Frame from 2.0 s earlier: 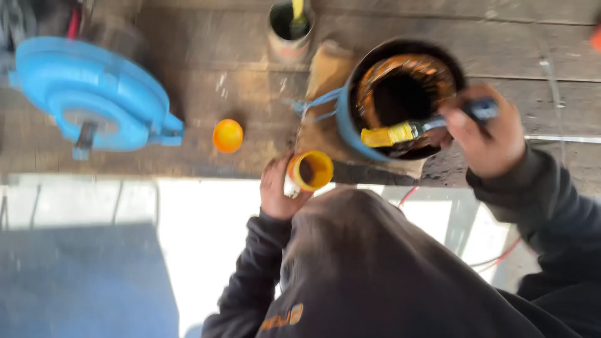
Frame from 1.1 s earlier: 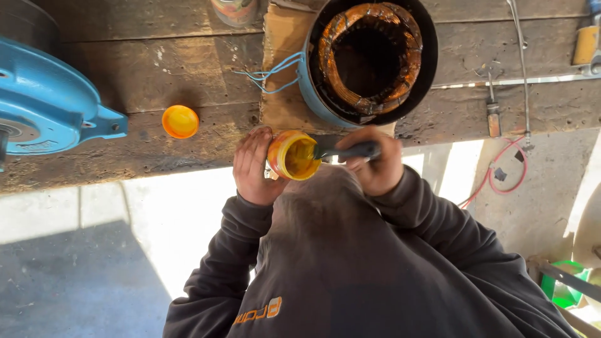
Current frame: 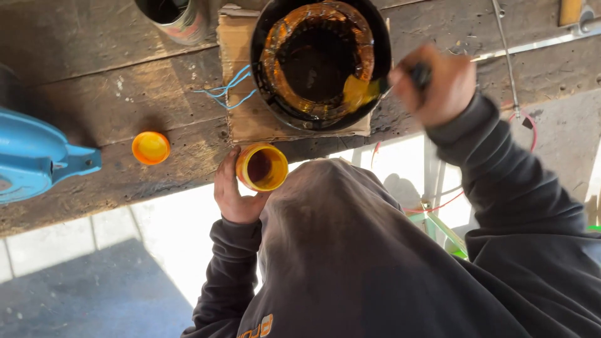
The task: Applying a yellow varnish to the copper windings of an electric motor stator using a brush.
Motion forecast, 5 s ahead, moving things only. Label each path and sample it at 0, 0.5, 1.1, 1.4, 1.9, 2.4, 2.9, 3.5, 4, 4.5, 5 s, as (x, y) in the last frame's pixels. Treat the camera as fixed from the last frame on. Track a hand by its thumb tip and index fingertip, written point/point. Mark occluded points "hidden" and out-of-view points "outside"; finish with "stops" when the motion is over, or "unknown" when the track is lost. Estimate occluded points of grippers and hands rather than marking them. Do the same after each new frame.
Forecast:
black-handled brush with yellow bristles: (385, 84) (387, 67) outside (281, 41) (326, 110) (310, 50) (300, 35) (312, 63) (309, 41) (336, 53) (326, 61)
red varnish jar with yellow rim: (260, 168) (261, 168) (269, 177) (268, 179) (240, 179) (211, 182) (200, 183) (214, 186) (231, 199) (223, 197) (219, 187)
left hand: (276, 176)/(232, 149) (274, 177)/(235, 150) (286, 184)/(237, 171) (287, 182)/(235, 176) (254, 189)/(205, 169) (229, 190)/(181, 165) (219, 193)/(171, 166) (236, 194)/(181, 173) (254, 203)/(201, 191) (248, 202)/(192, 189) (242, 195)/(188, 174)
right hand: (400, 65)/(408, 72) (393, 49)/(406, 44) outside (272, 48)/(278, 30) (324, 119)/(328, 108) (312, 43)/(320, 41) (301, 48)/(306, 35) (313, 82)/(314, 79) (305, 41)/(321, 22) (312, 22)/(337, 24) (301, 38)/(323, 37)

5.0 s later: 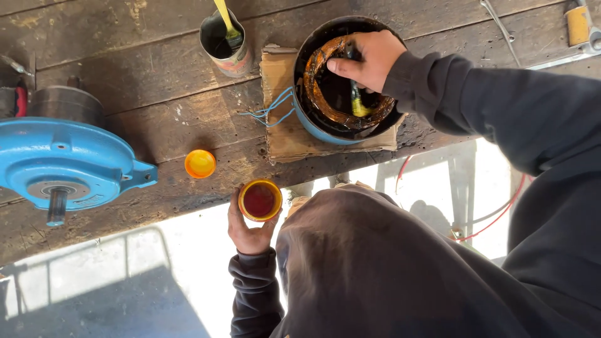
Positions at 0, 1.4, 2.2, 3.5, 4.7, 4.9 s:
black-handled brush with yellow bristles: (354, 84) (342, 82) (296, 178) (333, 40) (375, 70) (377, 75)
red varnish jar with yellow rim: (260, 201) (239, 190) (272, 181) (256, 180) (249, 180) (251, 177)
left hand: (280, 209)/(234, 189) (253, 199)/(212, 179) (280, 186)/(251, 168) (273, 190)/(229, 173) (268, 187)/(223, 169) (269, 186)/(226, 168)
right hand: (332, 67)/(350, 65) (343, 90)/(359, 73) (293, 185)/(306, 172) (340, 33)/(351, 32) (368, 79)/(385, 71) (369, 67)/(379, 66)

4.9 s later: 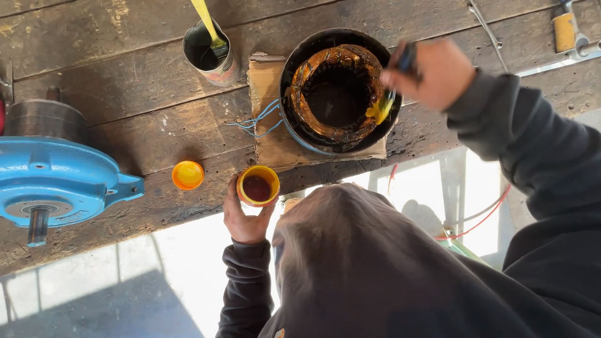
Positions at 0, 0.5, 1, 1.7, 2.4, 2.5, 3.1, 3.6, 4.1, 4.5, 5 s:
black-handled brush with yellow bristles: (393, 86) (385, 80) (364, 92) (353, 159) (299, 181) (273, 180) (154, 144) (165, 131) (159, 121) stops
red varnish jar with yellow rim: (257, 186) (259, 186) (253, 184) (251, 183) (279, 175) (258, 172) (139, 148) (161, 135) (138, 148) stops
left hand: (275, 194)/(231, 176) (275, 195)/(232, 176) (272, 196)/(228, 178) (269, 193)/(223, 176) (296, 200)/(269, 168) (285, 197)/(253, 165) (193, 151)/(143, 142) (201, 146)/(144, 138) (214, 176)/(152, 173) (209, 172)/(146, 167) (289, 252)/(306, 216)
right hand: (386, 77)/(396, 76) (378, 68)/(392, 63) (362, 81)/(373, 83) (356, 176)/(364, 163) (308, 218)/(309, 186) (308, 222)/(309, 183) (319, 217)/(319, 201) (344, 273)/(327, 244) (388, 216)/(373, 169) (380, 187)/(392, 149) (358, 199)/(352, 177)

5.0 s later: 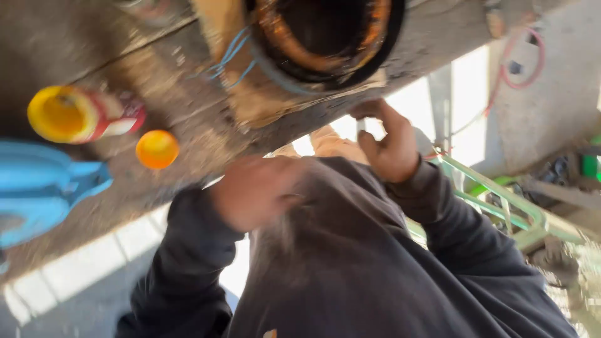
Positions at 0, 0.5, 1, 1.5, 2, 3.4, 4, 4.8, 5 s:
blue motor stator with copper windings: (324, 28) (324, 28) (324, 28) outside outside outside (377, 15) outside outside
left hand: (294, 202)/(308, 160) (387, 205)/(395, 192) (496, 197)/(525, 180) (317, 101)/(277, 61) (316, 73)/(309, 14) (319, 63)/(292, 73) (300, 83)/(299, 110) outside outside/(282, 2)
right hand: (369, 133)/(362, 107) (370, 140)/(368, 126) (408, 112)/(410, 94) (417, 74)/outside (421, 45)/(401, 9) (459, 15)/(403, 31) (434, 12)/(384, 47) outside outside

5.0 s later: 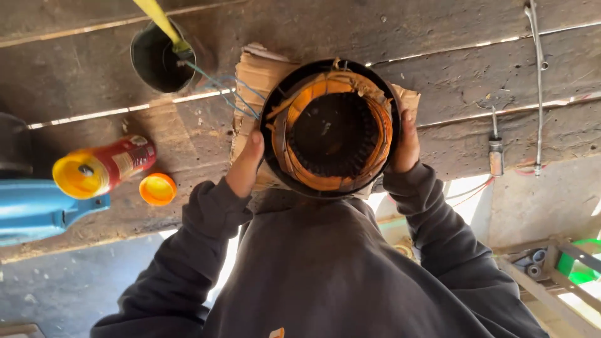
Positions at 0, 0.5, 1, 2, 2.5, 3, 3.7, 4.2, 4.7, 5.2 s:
black-handled brush with yellow bristles: (86, 170) (86, 170) (86, 170) (86, 170) (29, 164) (54, 218) (255, 204) (310, 182) (330, 182) (262, 184)
red varnish jar with yellow rim: (103, 167) (103, 167) (103, 167) (103, 167) (54, 159) (91, 187) (212, 199) (174, 178) (163, 181) (140, 217)
blue motor stator with copper windings: (330, 129) (336, 123) (339, 127) (242, 192) stops
left hand: (254, 133)/(274, 115) (244, 123)/(261, 93) (233, 145)/(253, 118) (105, 162)/(58, 135) (108, 153)/(43, 128) (139, 186)/(77, 151) (234, 199)/(189, 159) (207, 183)/(155, 135) (195, 193)/(153, 138) (188, 206)/(118, 174)
right hand: (409, 114)/(385, 85) (418, 114)/(385, 77) (414, 137)/(376, 102) (225, 279)/(216, 259) (64, 189)/(71, 165) (126, 208)/(131, 192) (284, 184)/(279, 167) (352, 192)/(364, 175) (357, 195)/(372, 187) (283, 166)/(302, 150)

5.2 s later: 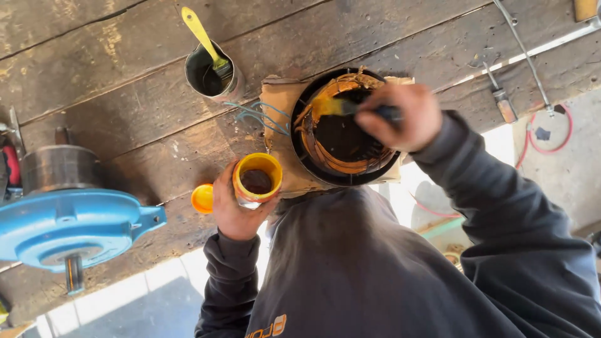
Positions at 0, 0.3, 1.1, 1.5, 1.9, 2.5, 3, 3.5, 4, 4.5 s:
black-handled brush with yellow bristles: (357, 109) (383, 88) (343, 117) (357, 106) (346, 143) (358, 115) (359, 73) (409, 110) (340, 190) (302, 195)
red varnish jar with yellow rim: (256, 180) (248, 184) (246, 185) (239, 185) (240, 183) (247, 186) (261, 187) (267, 185) (290, 179) (278, 189)
left hand: (278, 194)/(234, 160) (274, 195)/(223, 169) (269, 199)/(223, 166) (265, 200)/(218, 164) (266, 198)/(218, 164) (270, 196)/(223, 166) (277, 199)/(240, 164) (277, 202)/(246, 161) (292, 198)/(270, 155) (293, 199)/(261, 164)
right hand: (362, 118)/(373, 105) (379, 95)/(396, 91) (366, 138)/(357, 136) (363, 133)/(363, 131) (370, 156)/(370, 155) (359, 142)/(365, 140) (365, 68)/(378, 65) (422, 100)/(431, 103) (352, 201)/(354, 183) (304, 210)/(309, 190)

